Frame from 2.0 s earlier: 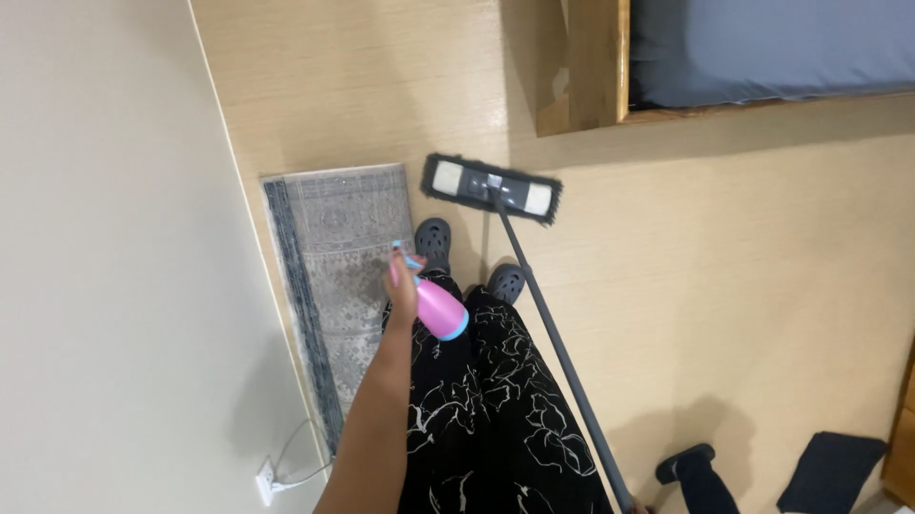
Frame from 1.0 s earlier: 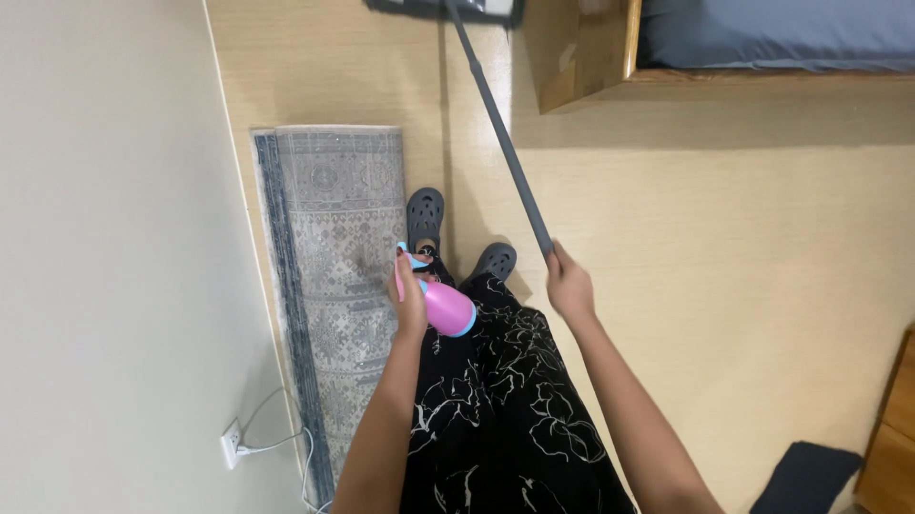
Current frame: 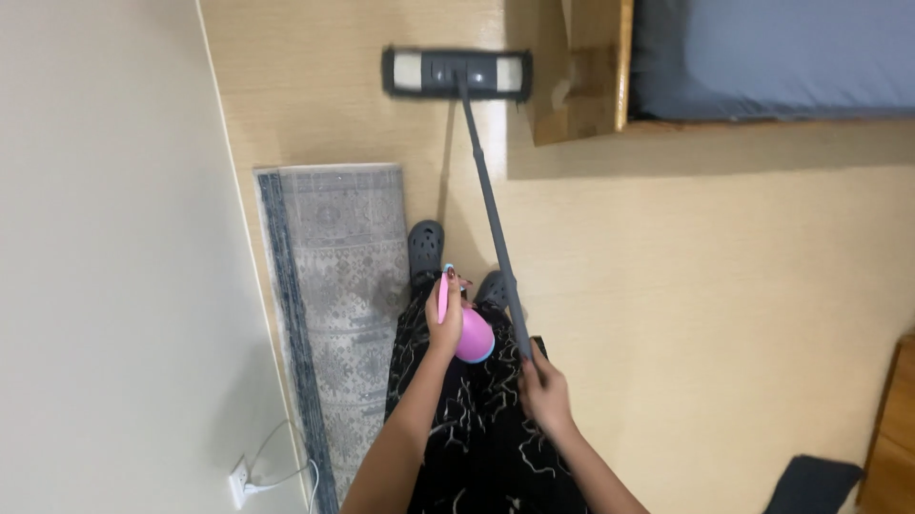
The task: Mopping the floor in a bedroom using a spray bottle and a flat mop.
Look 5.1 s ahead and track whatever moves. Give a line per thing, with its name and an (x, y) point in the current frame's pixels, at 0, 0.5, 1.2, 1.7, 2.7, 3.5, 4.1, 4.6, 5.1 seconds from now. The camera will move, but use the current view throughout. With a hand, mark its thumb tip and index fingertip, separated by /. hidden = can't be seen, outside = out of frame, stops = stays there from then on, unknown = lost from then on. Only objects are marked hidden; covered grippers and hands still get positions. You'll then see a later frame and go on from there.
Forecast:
pink spray bottle: (469, 330) (359, 263) (467, 311) (485, 362) (369, 278) (397, 226) (415, 228) (422, 233) (403, 242)
gray flat mop: (482, 171) outside (490, 207) (467, 169) (430, 195) (294, 3) (458, 151) (429, 59) outside
left hand: (451, 278)/(464, 284) (332, 223)/(343, 221) (446, 271)/(459, 271) (467, 324)/(479, 324) (392, 263)/(378, 239) (408, 203)/(402, 188) (423, 205)/(420, 194) (428, 208)/(427, 197) (403, 220)/(404, 207)
right hand: (526, 363)/(526, 339) (484, 95)/(482, 94) (571, 399)/(570, 378) (550, 331)/(551, 311) (575, 367)/(575, 349) (435, 133)/(438, 122) (618, 281)/(613, 268) unknown

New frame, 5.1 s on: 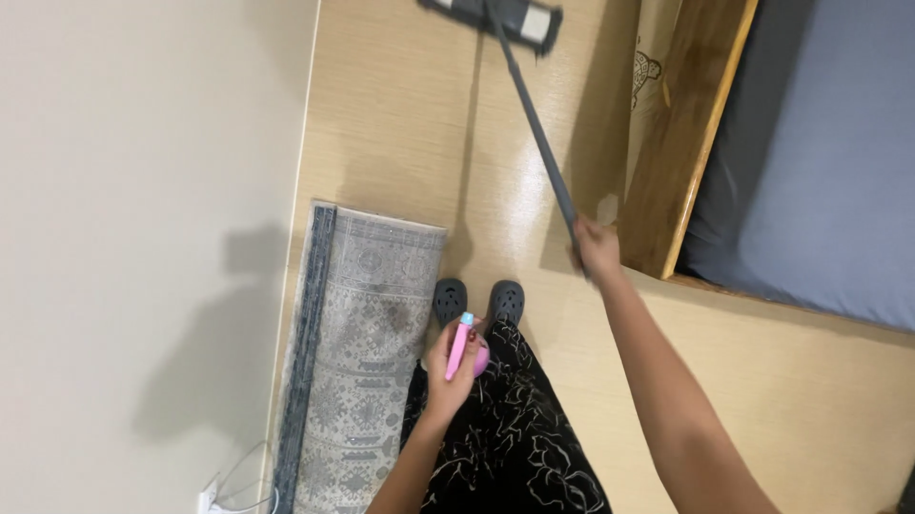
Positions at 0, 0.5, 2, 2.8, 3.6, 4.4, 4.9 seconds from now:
pink spray bottle: (469, 353) (479, 348) (502, 331) (489, 337) (516, 343) (497, 348) (511, 336)
gray flat mop: (520, 89) (535, 152) (587, 213) (604, 45) (569, 278) (590, 139) (545, 239)
left hand: (475, 335)/(477, 321) (480, 326)/(484, 318) (510, 309)/(511, 299) (491, 318)/(493, 308) (531, 325)/(533, 314) (504, 325)/(505, 315) (521, 315)/(522, 303)
right hand: (577, 226)/(571, 223) (582, 330)/(587, 322) (639, 408)/(646, 385) (620, 196)/(623, 179) (604, 498)/(608, 474) (599, 300)/(602, 282) (612, 443)/(610, 414)

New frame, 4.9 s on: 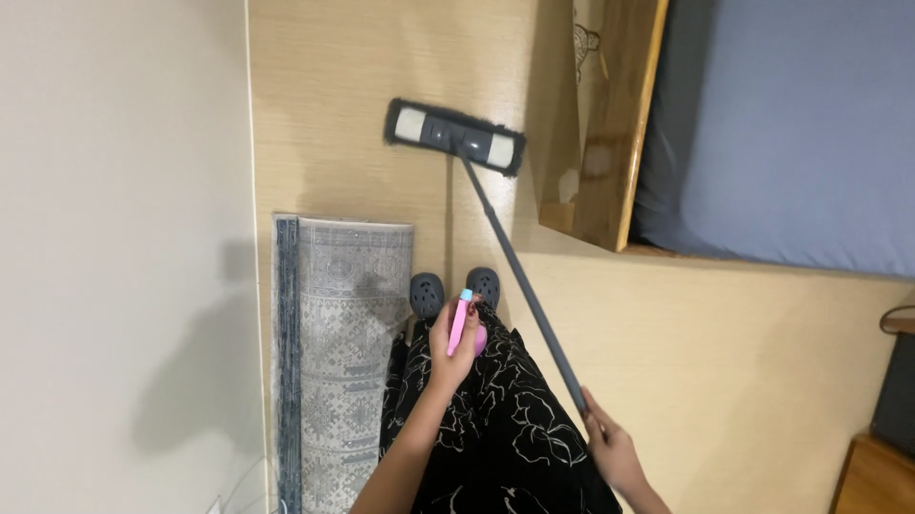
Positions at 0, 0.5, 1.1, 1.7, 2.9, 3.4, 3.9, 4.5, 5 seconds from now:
pink spray bottle: (467, 331) (422, 322) (422, 348) (432, 357) (616, 479) (580, 510) outside outside outside
gray flat mop: (497, 227) (442, 63) (471, 164) (518, 333) (560, 333) (593, 420) (559, 422) (594, 464) (629, 480)
left hand: (473, 310)/(475, 297) (414, 305)/(415, 293) (420, 327)/(422, 315) (440, 337)/(443, 323) (624, 462)/(621, 447) (583, 486)/(578, 471) outside outside outside
right hand: (582, 415)/(579, 387) (504, 202)/(500, 189) (559, 322)/(558, 303) outside/(592, 496) (671, 486)/(666, 458) outside outside outside outside

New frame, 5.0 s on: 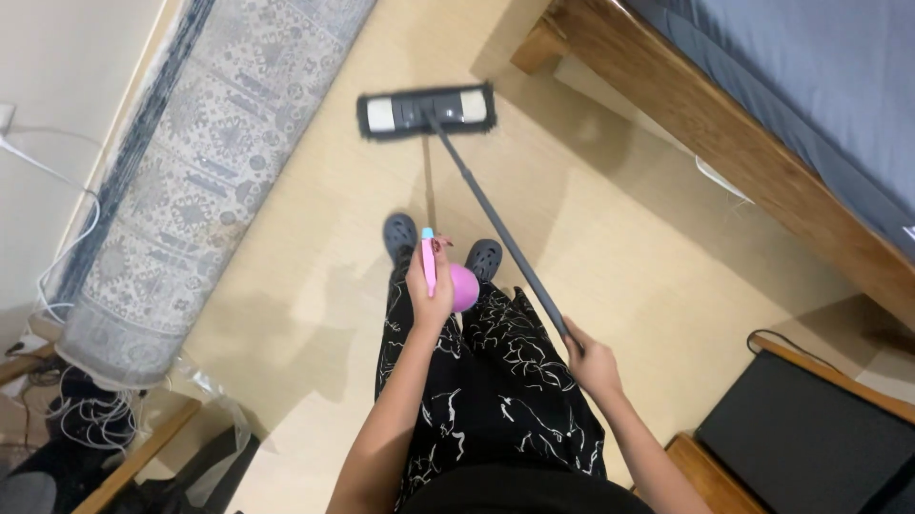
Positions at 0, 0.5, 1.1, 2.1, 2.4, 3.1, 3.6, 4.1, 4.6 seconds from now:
pink spray bottle: (450, 280) (406, 257) (390, 204) (392, 186) (379, 235) (380, 275) (442, 260) (477, 273) (481, 284)
gray flat mop: (476, 190) (461, 141) (506, 245) (501, 226) (506, 225) (494, 209) (445, 111) (464, 155) (468, 154)
left hand: (438, 246)/(443, 241) (399, 221)/(401, 216) (384, 129)/(395, 160) (355, 126)/(380, 144) (338, 173)/(360, 193) (344, 220)/(363, 237) (440, 221)/(441, 215) (529, 266)/(534, 246) (531, 296)/(553, 249)
right hand: (565, 342)/(564, 321) (542, 293)/(542, 274) (607, 426)/(599, 407) (612, 405)/(611, 382) (628, 397)/(624, 379) (603, 368)/(601, 343) (538, 242)/(533, 221) (555, 315)/(553, 292) (574, 301)/(567, 281)

